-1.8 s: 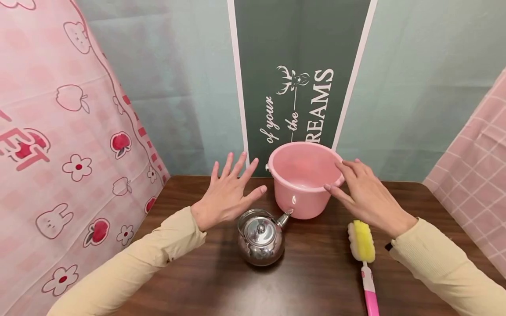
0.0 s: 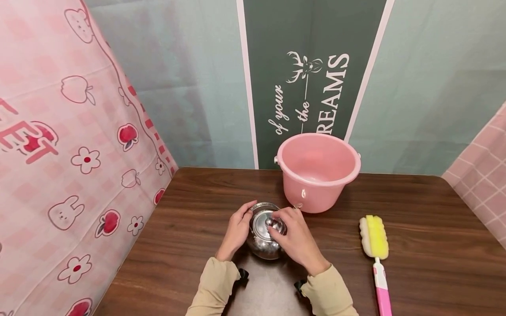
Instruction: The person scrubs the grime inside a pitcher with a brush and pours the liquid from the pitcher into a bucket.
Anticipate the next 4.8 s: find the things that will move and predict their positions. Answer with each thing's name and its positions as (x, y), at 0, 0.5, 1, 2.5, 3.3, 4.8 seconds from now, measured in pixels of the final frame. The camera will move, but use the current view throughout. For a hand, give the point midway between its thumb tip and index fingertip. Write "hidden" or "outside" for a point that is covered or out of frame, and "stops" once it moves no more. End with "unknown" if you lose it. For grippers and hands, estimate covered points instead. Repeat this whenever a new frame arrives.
round steel lid with knob: (267, 224) (267, 224) (267, 223) (271, 223) (279, 225) (304, 229)
right hand: (275, 225) (271, 224) (271, 222) (276, 221) (284, 225) (312, 229)

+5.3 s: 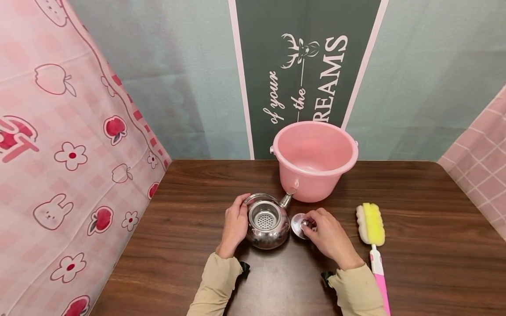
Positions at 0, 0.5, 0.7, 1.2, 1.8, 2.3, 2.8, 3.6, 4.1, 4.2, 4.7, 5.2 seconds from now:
round steel lid with knob: (303, 226) (302, 230) (301, 232) (300, 234) stops
right hand: (310, 226) (310, 231) (308, 232) (307, 234) (308, 235) (306, 231) (285, 222) (270, 235) (270, 236) (270, 236) (270, 233) (270, 230)

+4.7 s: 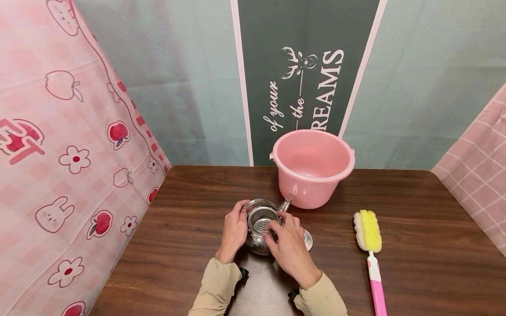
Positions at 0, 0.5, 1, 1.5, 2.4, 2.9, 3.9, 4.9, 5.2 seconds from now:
perforated steel strainer basket: (264, 220) (264, 220) (264, 218) (264, 216) (268, 217) (272, 219) (286, 220) (311, 222) (321, 225)
right hand: (269, 237) (269, 234) (270, 233) (271, 230) (277, 233) (282, 234) (295, 237) (322, 240) (332, 243)

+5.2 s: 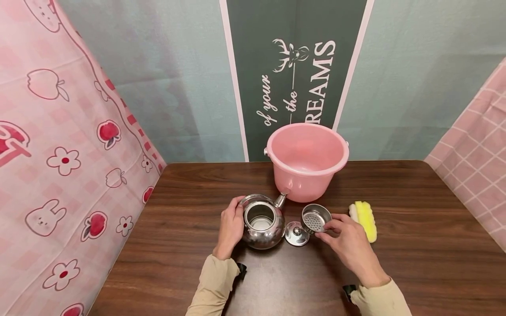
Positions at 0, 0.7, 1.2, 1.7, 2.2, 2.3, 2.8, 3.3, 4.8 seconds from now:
perforated steel strainer basket: (316, 219) (325, 225) (328, 230) (331, 232) stops
yellow sponge brush with pink handle: (366, 233) (366, 233) (366, 233) (366, 233) (366, 233) (366, 233) (366, 233) (366, 233) (368, 260)
right hand: (327, 235) (339, 243) (342, 247) (344, 250) (346, 251) (346, 251) (346, 250) (347, 248) (375, 268)

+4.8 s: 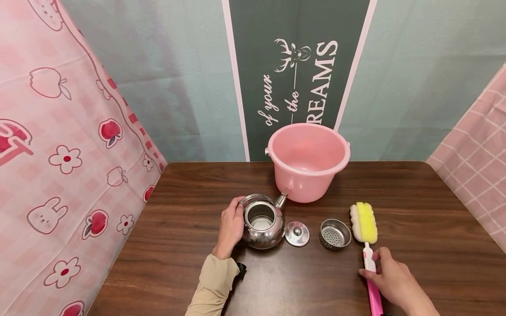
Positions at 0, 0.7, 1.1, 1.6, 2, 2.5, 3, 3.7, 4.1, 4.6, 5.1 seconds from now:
yellow sponge brush with pink handle: (369, 261) (373, 255) (381, 237) (387, 235) (368, 236) (323, 238) (308, 233) (293, 222) (287, 222) (283, 223) (278, 226)
right hand: (375, 269) (381, 259) (390, 241) (388, 242) (375, 242) (326, 241) (309, 235) (295, 223) (286, 225) (283, 226) (277, 228)

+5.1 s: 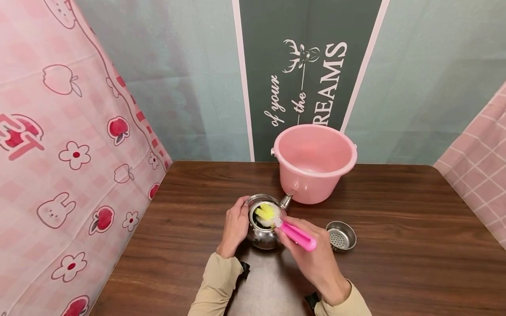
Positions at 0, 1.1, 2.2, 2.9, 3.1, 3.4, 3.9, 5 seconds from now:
yellow sponge brush with pink handle: (284, 226) (289, 228) (297, 217) (293, 206) (289, 205) (287, 205) (281, 210) (289, 224)
right hand: (283, 229) (291, 230) (301, 215) (296, 205) (292, 203) (290, 202) (283, 212) (291, 224)

